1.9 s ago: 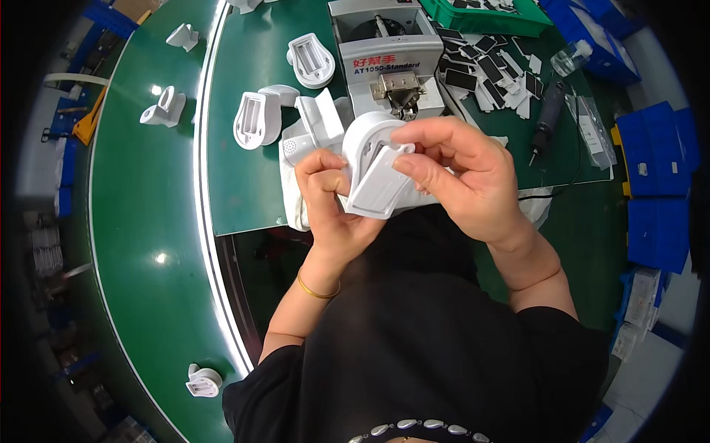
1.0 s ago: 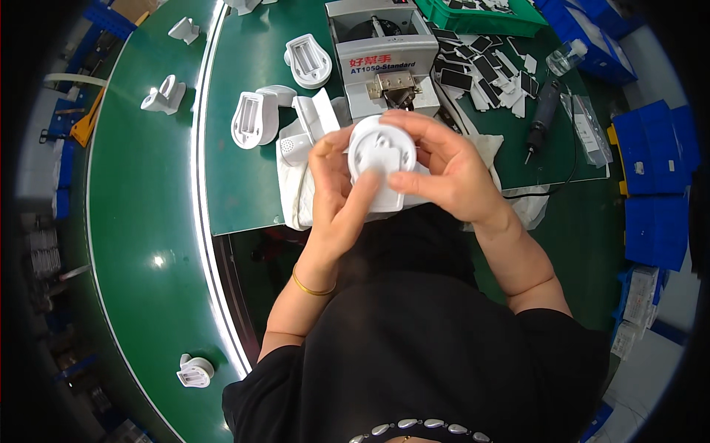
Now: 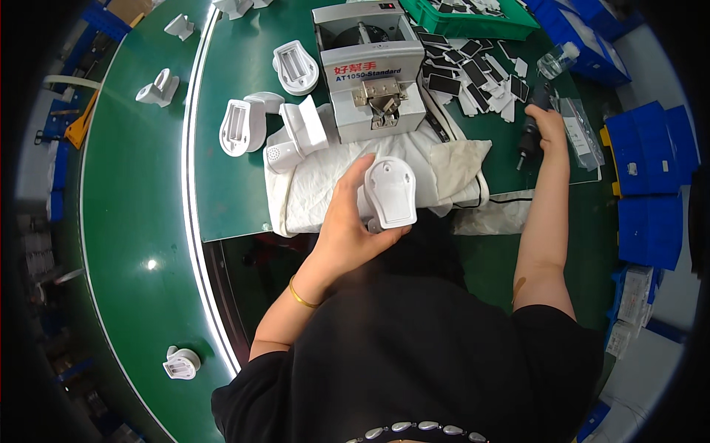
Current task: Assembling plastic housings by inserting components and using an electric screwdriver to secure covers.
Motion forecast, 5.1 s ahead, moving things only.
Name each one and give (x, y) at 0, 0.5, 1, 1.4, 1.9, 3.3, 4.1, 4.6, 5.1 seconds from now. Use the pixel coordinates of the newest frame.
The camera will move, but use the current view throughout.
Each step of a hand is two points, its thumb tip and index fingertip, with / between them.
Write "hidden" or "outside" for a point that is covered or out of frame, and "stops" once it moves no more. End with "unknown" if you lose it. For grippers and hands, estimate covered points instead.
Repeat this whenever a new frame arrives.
white plastic housing: (389, 192) (388, 204) (395, 203) (398, 203) (403, 202) (108, 174) (145, 125) stops
white plastic housing: (181, 363) (181, 363) (181, 363) (181, 363) (181, 363) (181, 363) (156, 310) (244, 211) (371, 180)
dark electric screwdriver: (536, 120) (441, 22) (387, 37) (385, 135) (345, 143) (525, 115) (532, 107) stops
white battery cover: hidden hidden hidden hidden hidden hidden hidden (469, 77) (369, 189)
left hand: (399, 225)/(369, 157) (386, 234)/(396, 189) (394, 231)/(399, 192) (392, 233)/(399, 193) (393, 235)/(399, 191) (159, 160)/(148, 170) (171, 336)/(152, 311) (276, 222)/(217, 175) (386, 187)/(349, 137)
right hand: (525, 108)/(534, 108) (418, 34)/outside (378, 8)/outside (399, 138)/(400, 75) (389, 142)/(387, 89) (524, 98)/(526, 99) (474, 80)/(487, 78) (490, 69)/(489, 50) (380, 181)/(378, 156)

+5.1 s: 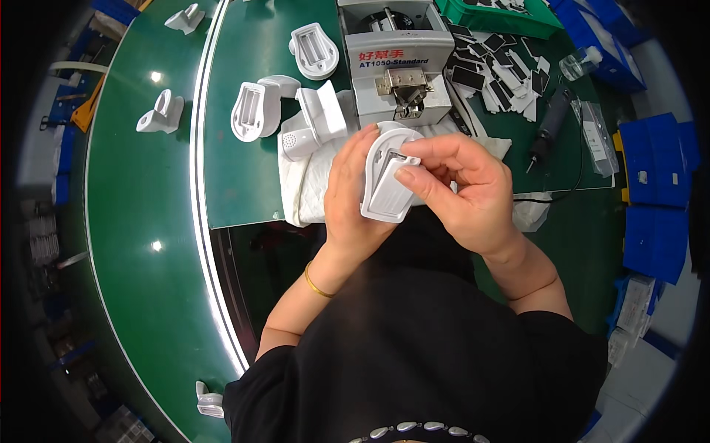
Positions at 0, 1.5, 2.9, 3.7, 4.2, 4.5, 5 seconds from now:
white plastic housing: (388, 172) (404, 189) (416, 193) (417, 197) (416, 190) (408, 185) (144, 145)
dark electric screwdriver: (550, 124) (566, 108) (526, 108) (509, 144) (547, 106) (569, 109) (548, 119)
white battery cover: (393, 186) (406, 197) (420, 202) (421, 207) (419, 199) hidden hidden
left hand: (407, 183)/(374, 129) (418, 225)/(401, 161) (420, 223)/(432, 185) (423, 226)/(431, 187) (418, 223)/(431, 184) (409, 222)/(426, 210) (159, 147)/(148, 153)
right hand: (405, 178)/(404, 152) (562, 95)/(558, 74) (454, 121)/(471, 67) (425, 159)/(439, 114) (504, 94)/(519, 42) (552, 90)/(564, 88) (545, 100)/(565, 97)

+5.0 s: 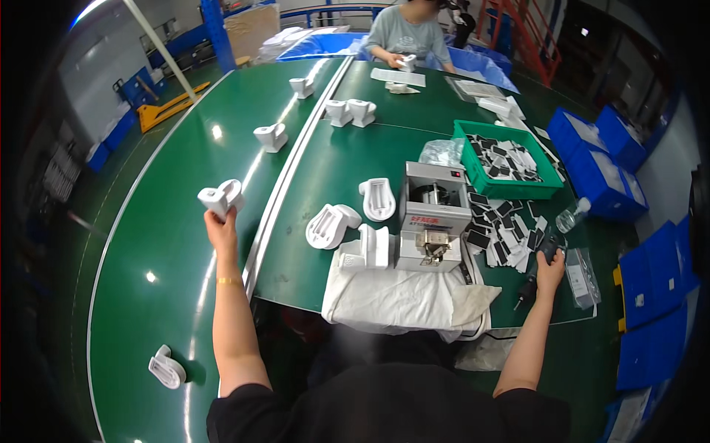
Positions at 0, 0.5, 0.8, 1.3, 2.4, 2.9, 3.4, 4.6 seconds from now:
white plastic housing: (221, 198) (245, 173) stops
white plastic housing: (166, 368) (166, 368) (168, 347) (417, 299) (419, 328) (414, 309) (390, 105) (396, 102)
white battery cover: hidden hidden hidden hidden (510, 259) (508, 271) (488, 214) (469, 199)
left hand: (233, 208)/(221, 207) (190, 294)/(159, 280) (176, 341)/(153, 335) (401, 330)/(385, 280) (418, 356)/(407, 289) (413, 325)/(391, 254) (390, 160)/(351, 114) (387, 163)/(357, 127)
right hand: (540, 253)/(557, 248) (501, 254)/(506, 235) (437, 264)/(439, 243) (408, 321)/(436, 271) (511, 257)/(513, 255) (510, 271)/(516, 257) (490, 213)/(494, 201) (469, 195)/(468, 190)

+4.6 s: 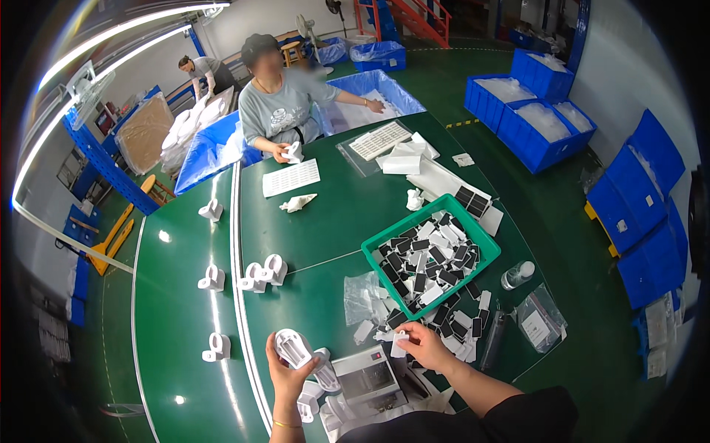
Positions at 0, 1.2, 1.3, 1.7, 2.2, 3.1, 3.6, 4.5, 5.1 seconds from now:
white plastic housing: (293, 349) (281, 357) (282, 355) (312, 426) outside outside (397, 431) (385, 426) (393, 430)
dark electric screwdriver: (493, 341) (493, 341) (493, 341) (493, 341) (493, 341) (493, 341) (493, 341) (490, 334) (445, 399)
white battery cover: (399, 344) (386, 329) (385, 329) (412, 357) outside outside (401, 439) (387, 429) (396, 434)
left hand: (316, 361)/(276, 333) (307, 374)/(265, 337) (307, 373)/(265, 334) (344, 440)/(276, 406) outside/(380, 438) outside/(384, 434) (395, 440)/(381, 421) (399, 436)/(377, 418) (403, 439)/(396, 428)
right hand: (398, 343)/(396, 332) (388, 331)/(386, 315) (386, 328)/(384, 312) (416, 358)/(417, 348) outside/(414, 436) (398, 442)/(391, 435) (400, 436)/(397, 412) (481, 335)/(498, 324) (446, 403)/(449, 370)

